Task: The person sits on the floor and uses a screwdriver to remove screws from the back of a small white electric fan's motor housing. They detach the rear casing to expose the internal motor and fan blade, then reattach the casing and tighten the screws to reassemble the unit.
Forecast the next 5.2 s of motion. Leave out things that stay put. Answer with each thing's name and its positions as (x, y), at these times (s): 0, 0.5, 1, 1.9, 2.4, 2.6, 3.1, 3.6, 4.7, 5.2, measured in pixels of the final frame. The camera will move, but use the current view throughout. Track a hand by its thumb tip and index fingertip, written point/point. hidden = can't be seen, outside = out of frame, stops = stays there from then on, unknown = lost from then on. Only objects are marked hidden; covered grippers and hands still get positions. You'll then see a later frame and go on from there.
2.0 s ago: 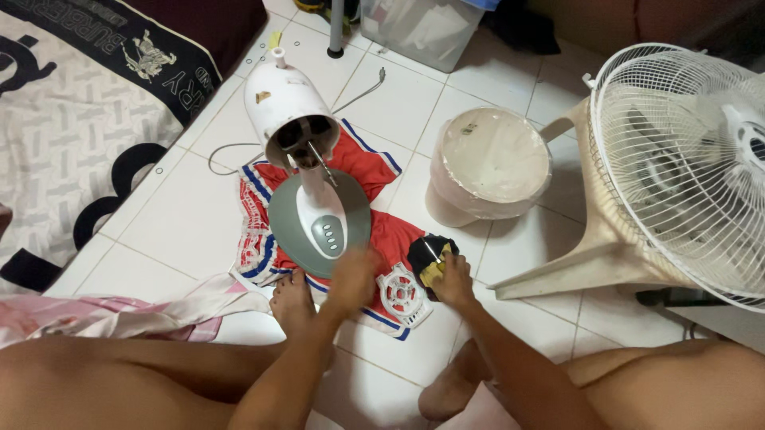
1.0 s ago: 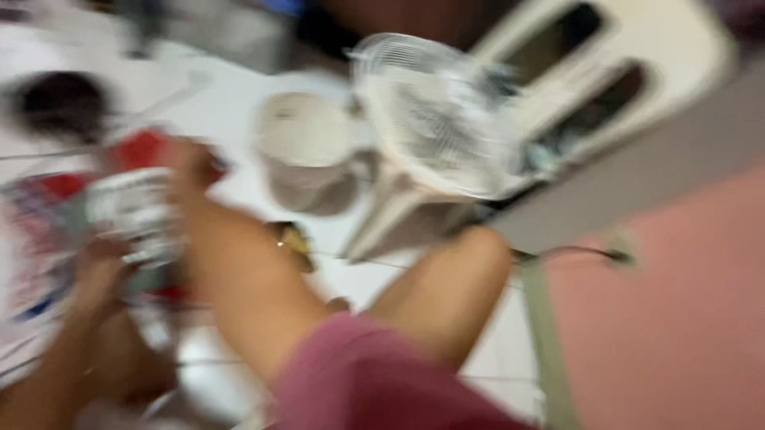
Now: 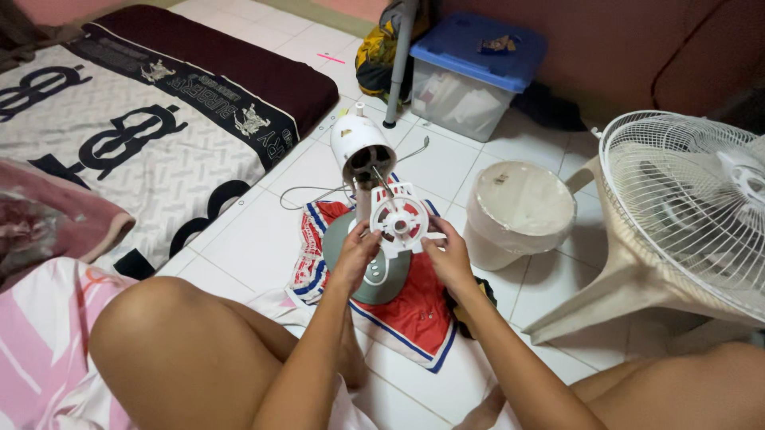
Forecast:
white round plastic motor cover: (399, 220) (424, 222) (425, 227) (391, 180) (394, 185) (390, 187) (384, 172) (379, 169) (373, 156) (379, 154)
left hand: (380, 230)/(382, 221) (407, 244)/(410, 228) (394, 219)/(397, 209) (391, 213)/(391, 203) (355, 195)/(354, 160) (372, 172)/(378, 148) (378, 159)/(388, 143) (370, 142)/(364, 119) (346, 144)/(333, 116) (339, 148)/(325, 125)
right hand: (422, 239)/(426, 217) (439, 244)/(440, 226) (447, 238)/(450, 217) (416, 190)/(424, 158) (423, 201)/(437, 176) (412, 207)/(425, 186) (399, 205)/(414, 180) (378, 188)/(393, 174) (365, 177)/(381, 171) (398, 165)/(398, 162)

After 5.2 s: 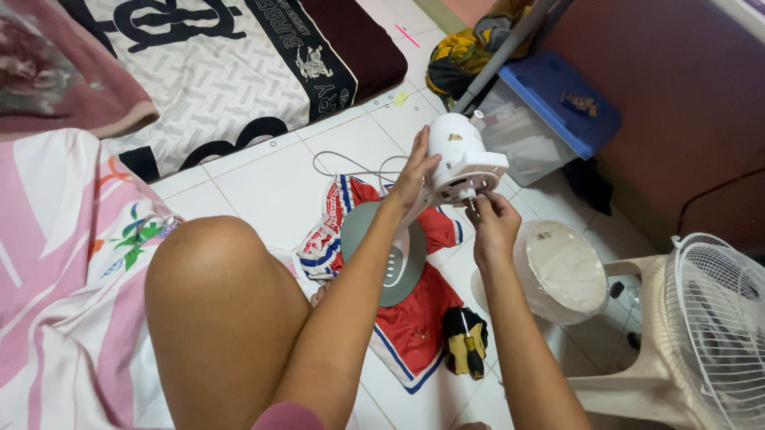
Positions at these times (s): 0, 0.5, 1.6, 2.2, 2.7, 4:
small white fan body with grey base: (418, 203) (419, 210) (436, 211) (450, 211) (452, 221) (450, 219)
left hand: (437, 156)/(425, 125) (456, 203)/(424, 132) (441, 211)/(426, 132) stops
right hand: (481, 197)/(479, 193) (476, 191)/(479, 170) (472, 201)/(473, 182) (474, 201)/(478, 182) (473, 200)/(490, 172) (467, 193)/(489, 168)

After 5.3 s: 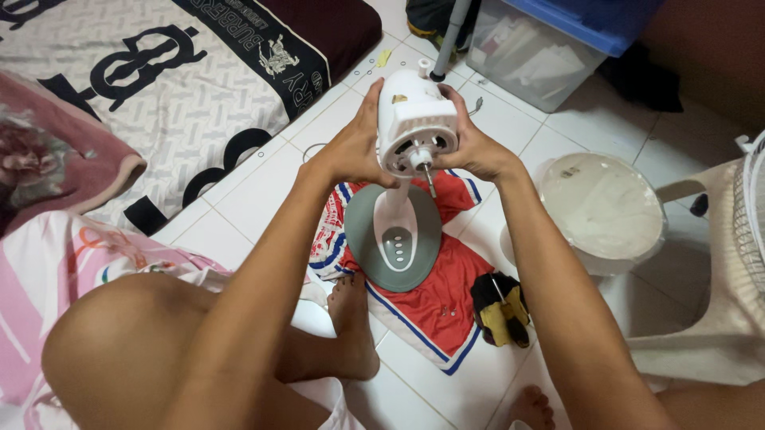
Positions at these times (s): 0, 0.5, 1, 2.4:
white round plastic motor cover: (421, 141) (427, 124) (438, 122) (410, 129)
small white fan body with grey base: (399, 186) (387, 184) (390, 160) (379, 164)
left hand: (394, 187)/(377, 77) (404, 169)/(371, 103) (398, 169)/(384, 151) (385, 158)/(368, 137)
right hand: (431, 166)/(439, 85) (440, 149)/(442, 78) (452, 141)/(442, 55) (433, 136)/(396, 55)

